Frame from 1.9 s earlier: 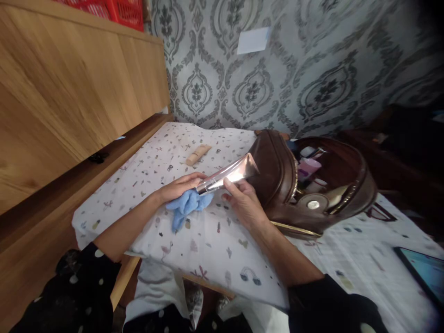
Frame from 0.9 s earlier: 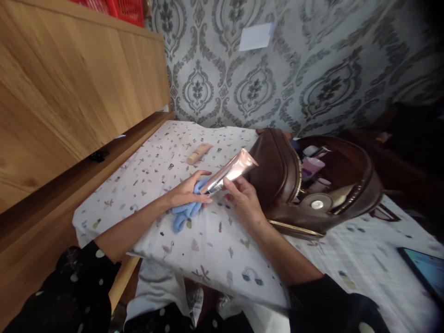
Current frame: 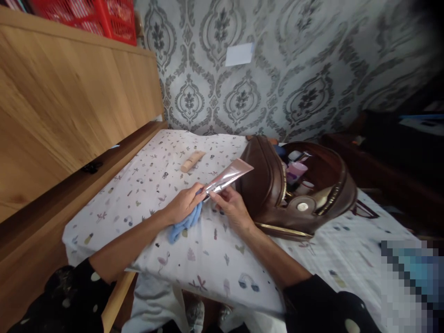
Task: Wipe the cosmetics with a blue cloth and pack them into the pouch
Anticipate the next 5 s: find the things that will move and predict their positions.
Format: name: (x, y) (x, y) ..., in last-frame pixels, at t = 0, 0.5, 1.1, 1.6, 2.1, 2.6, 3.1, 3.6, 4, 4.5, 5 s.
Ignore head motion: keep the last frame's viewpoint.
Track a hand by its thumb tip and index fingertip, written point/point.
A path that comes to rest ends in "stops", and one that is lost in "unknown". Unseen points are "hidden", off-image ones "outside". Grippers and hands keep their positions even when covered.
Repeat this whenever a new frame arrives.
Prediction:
shiny rose-gold cosmetic tube: (228, 177) (224, 174) (361, 156) (325, 169) (293, 175) (289, 178) (286, 179) (286, 182) (285, 185) (284, 189) (284, 189)
blue cloth: (185, 220) (187, 221) (186, 218) (185, 218) (184, 217) (184, 217) (184, 218) (184, 218) (185, 217) (180, 197) (183, 189)
left hand: (205, 192)/(205, 197) (205, 196)/(196, 203) (205, 191)/(199, 199) (204, 191)/(198, 199) (205, 191)/(199, 199) (205, 191)/(199, 199) (204, 191)/(199, 199) (204, 192)/(199, 199) (205, 192)/(201, 200) (184, 167)/(185, 175) (195, 168)/(189, 162)
right hand: (208, 192)/(211, 188) (209, 192)/(215, 187) (325, 170)/(319, 180) (300, 176)/(329, 182) (286, 164)/(294, 172) (283, 168)/(282, 171) (290, 172)/(283, 174) (287, 182)/(273, 178) (296, 174)/(274, 164) (199, 194)/(197, 186) (203, 196)/(199, 188)

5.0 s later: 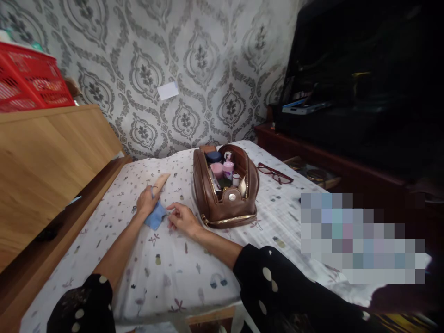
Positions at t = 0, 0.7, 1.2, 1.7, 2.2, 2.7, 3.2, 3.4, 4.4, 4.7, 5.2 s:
beige cosmetic tube: (160, 184) (164, 210) (166, 206) (165, 211) (161, 208) (159, 210) (156, 212) (156, 213) (156, 217) (151, 218) (151, 218)
blue cloth: (156, 216) (144, 231) (166, 209) (155, 221) (151, 216) (164, 208) (144, 220) (142, 221) (149, 205) (152, 207) (144, 205)
left hand: (160, 193)/(155, 189) (141, 203)/(145, 206) (174, 217)/(182, 213) (155, 205)/(158, 199) (144, 203)/(146, 199) (163, 211)/(168, 205) (142, 201)/(145, 206) (140, 201)/(143, 203) (147, 204)/(153, 199) (150, 208)/(155, 198) (145, 203)/(145, 213)
right hand: (170, 217)/(165, 211) (166, 219)/(166, 208) (172, 221)/(177, 212) (173, 220)/(173, 216) (169, 209)/(170, 204) (168, 217)/(172, 201) (165, 212)/(172, 207) (165, 211)/(172, 208) (164, 215)/(170, 211) (164, 221)/(164, 216) (164, 222)/(164, 214)

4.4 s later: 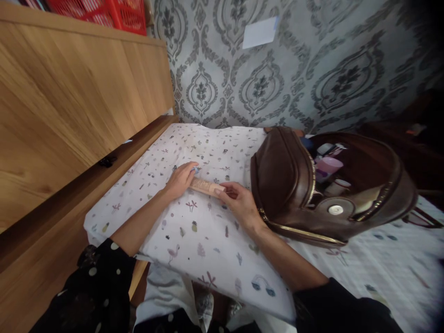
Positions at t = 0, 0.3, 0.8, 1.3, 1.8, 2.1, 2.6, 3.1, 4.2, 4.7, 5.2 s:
beige cosmetic tube: (205, 187) (201, 186) (200, 186) (200, 188) (197, 196) (196, 195) (193, 197) (191, 197) (206, 185) (225, 201) (224, 206)
blue cloth: (195, 171) (206, 175) (194, 169) (186, 165) (211, 183) (186, 184) (174, 193) (171, 193) (190, 191) (199, 179) (192, 190)
left hand: (194, 170)/(200, 166) (205, 175)/(211, 167) (193, 167)/(189, 177) (190, 166)/(189, 171) (212, 185)/(207, 193) (189, 185)/(190, 187) (182, 201)/(185, 186) (180, 185)/(175, 190) (195, 198)/(189, 192) (206, 167)/(206, 163) (204, 174)/(206, 175)
right hand: (214, 189)/(218, 187) (213, 195)/(213, 189) (212, 196)/(212, 187) (210, 194)/(213, 189) (216, 194)/(214, 192) (214, 194)/(211, 194) (209, 205)/(209, 198) (207, 203)/(209, 192) (212, 189)/(209, 189) (221, 179)/(210, 189) (206, 189)/(209, 198)

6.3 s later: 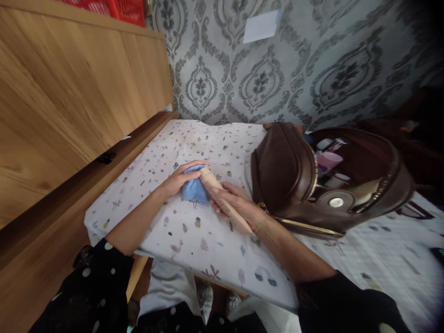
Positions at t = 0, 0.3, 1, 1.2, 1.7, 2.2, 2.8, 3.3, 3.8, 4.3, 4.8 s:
beige cosmetic tube: (225, 201) (222, 200) (224, 197) (225, 197) (225, 200) (224, 205) (220, 203) (220, 199) (221, 201) (223, 205) (225, 213)
blue cloth: (194, 187) (191, 190) (192, 184) (189, 185) (191, 185) (192, 186) (191, 186) (191, 185) (192, 187) (193, 190) (194, 198)
left hand: (202, 172)/(210, 167) (200, 163)/(196, 176) (198, 161)/(202, 161) (197, 160)/(201, 164) (200, 170)/(205, 166) (201, 174)/(207, 167) (202, 172)/(206, 168) (202, 172)/(203, 166) (204, 171)/(205, 171) (204, 167)/(207, 176) (203, 169)/(201, 182)
right hand: (209, 188)/(213, 193) (209, 190)/(212, 194) (212, 186)/(215, 190) (213, 185)/(215, 189) (213, 184)/(211, 188) (208, 196)/(213, 190) (211, 191)/(208, 186) (211, 193)/(210, 181) (211, 192)/(208, 186) (212, 190)/(204, 191) (207, 200)/(204, 199)

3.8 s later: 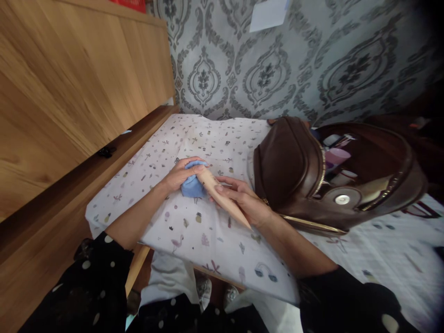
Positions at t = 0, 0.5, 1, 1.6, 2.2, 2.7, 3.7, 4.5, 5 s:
beige cosmetic tube: (223, 197) (225, 201) (227, 208) (227, 208) (227, 207) (228, 201) (230, 193) (241, 183) (342, 165)
blue cloth: (194, 182) (194, 185) (196, 193) (192, 193) (194, 193) (207, 168) (213, 177) (220, 215) (269, 203)
left hand: (206, 166)/(207, 167) (206, 162)/(209, 172) (205, 164)/(203, 178) (194, 156)/(199, 180) (205, 160)/(202, 178) (213, 168)/(217, 152) (216, 169)/(219, 160) (244, 211)/(237, 194) (315, 207)/(288, 197)
right hand: (213, 188)/(210, 181) (214, 185)/(206, 186) (209, 195)/(205, 195) (215, 191)/(206, 202) (213, 189)/(204, 194) (218, 181)/(214, 182) (229, 172)/(223, 173) (239, 174)/(239, 155) (411, 139)/(366, 123)

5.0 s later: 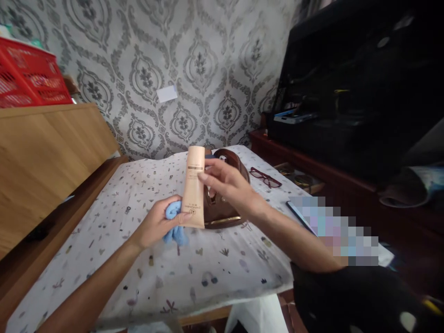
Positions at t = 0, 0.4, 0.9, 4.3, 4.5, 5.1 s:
beige cosmetic tube: (194, 188) (219, 153) (222, 163) (215, 179) (215, 179) hidden
blue cloth: (174, 223) (184, 166) (205, 148) hidden (150, 196) (150, 196)
left hand: (194, 215)/(188, 213) (193, 170)/(192, 165) (205, 149)/(208, 151) (211, 143)/(213, 134) (209, 148)/(218, 143) (209, 171)/(222, 156)
right hand: (197, 175)/(194, 166) (231, 149)/(237, 132) (230, 174)/(225, 164) (219, 153)/(215, 149) unknown

